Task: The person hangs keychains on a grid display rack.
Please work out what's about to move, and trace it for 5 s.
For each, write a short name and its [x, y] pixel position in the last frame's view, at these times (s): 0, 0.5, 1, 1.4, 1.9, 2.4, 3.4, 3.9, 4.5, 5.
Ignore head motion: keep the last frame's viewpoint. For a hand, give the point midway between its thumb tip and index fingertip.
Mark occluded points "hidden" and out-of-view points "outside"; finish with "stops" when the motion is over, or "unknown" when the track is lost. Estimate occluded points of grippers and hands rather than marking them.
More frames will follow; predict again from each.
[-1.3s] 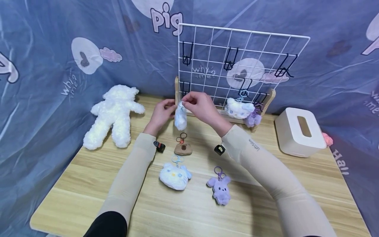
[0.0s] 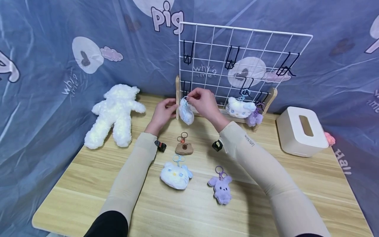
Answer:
right hand: [191, 97] [193, 93] [193, 92] [192, 92] [192, 91] [193, 94] [208, 113] [218, 132] [223, 156] [223, 167]

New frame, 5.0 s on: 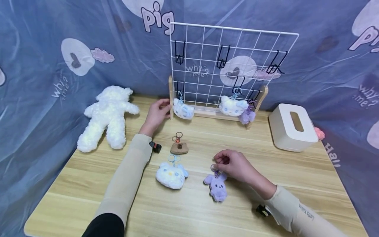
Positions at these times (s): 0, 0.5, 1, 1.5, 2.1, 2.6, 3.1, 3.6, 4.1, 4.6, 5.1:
purple bunny plush keychain: [217, 188] [217, 188] [217, 188] [217, 187] [217, 187] [217, 187] [218, 186] [219, 180] [222, 172] [225, 161] [231, 154]
right hand: [218, 165] [217, 169] [217, 170] [218, 170] [219, 170] [218, 168] [222, 166] [227, 162] [232, 156] [236, 150] [242, 142]

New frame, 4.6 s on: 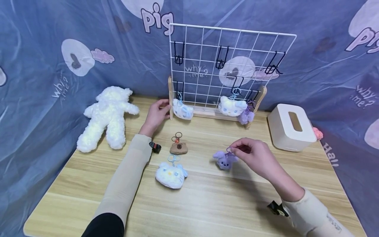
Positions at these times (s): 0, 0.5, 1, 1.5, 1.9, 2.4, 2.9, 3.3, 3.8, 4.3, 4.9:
purple bunny plush keychain: [224, 161] [230, 153] [241, 141] [252, 123] [260, 111] [269, 99] [268, 93] [267, 93] [265, 91] stops
right hand: [236, 150] [241, 142] [256, 127] [271, 107] [282, 92] [291, 78] [290, 72] [287, 71] [284, 69] [282, 66] [282, 65]

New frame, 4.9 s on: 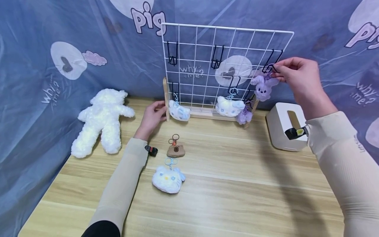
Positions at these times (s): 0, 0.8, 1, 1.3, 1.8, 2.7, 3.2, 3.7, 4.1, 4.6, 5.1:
right hand: [280, 63] [282, 80] [270, 91] [248, 106] [223, 122] [190, 146] [175, 156] [169, 160] [170, 161] [170, 163] [171, 164]

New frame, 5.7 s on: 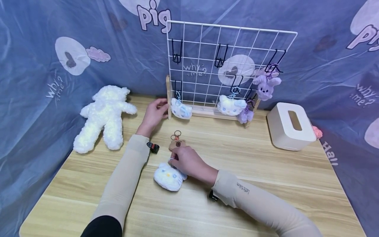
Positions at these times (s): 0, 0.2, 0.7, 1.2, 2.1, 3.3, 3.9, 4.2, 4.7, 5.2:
white and blue cat plush keychain: [169, 177] [169, 177] [169, 177] [172, 168] [177, 149] [199, 121] [209, 108] [215, 101] [217, 95] [218, 90]
right hand: [173, 163] [175, 162] [176, 157] [179, 150] [182, 136] [208, 102] [221, 86] [224, 81] [228, 73] [229, 66]

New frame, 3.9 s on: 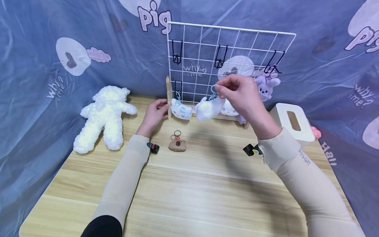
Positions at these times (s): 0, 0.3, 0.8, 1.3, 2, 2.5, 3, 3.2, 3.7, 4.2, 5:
white and blue cat plush keychain: [208, 109] [215, 102] [217, 96] [218, 91] [217, 87] [218, 88] [214, 89] [213, 89] [213, 88] [214, 89] [212, 87]
right hand: [220, 87] [224, 81] [227, 74] [229, 66] [229, 62] [229, 62] [227, 63] [226, 62] [226, 61] [228, 64] [222, 75]

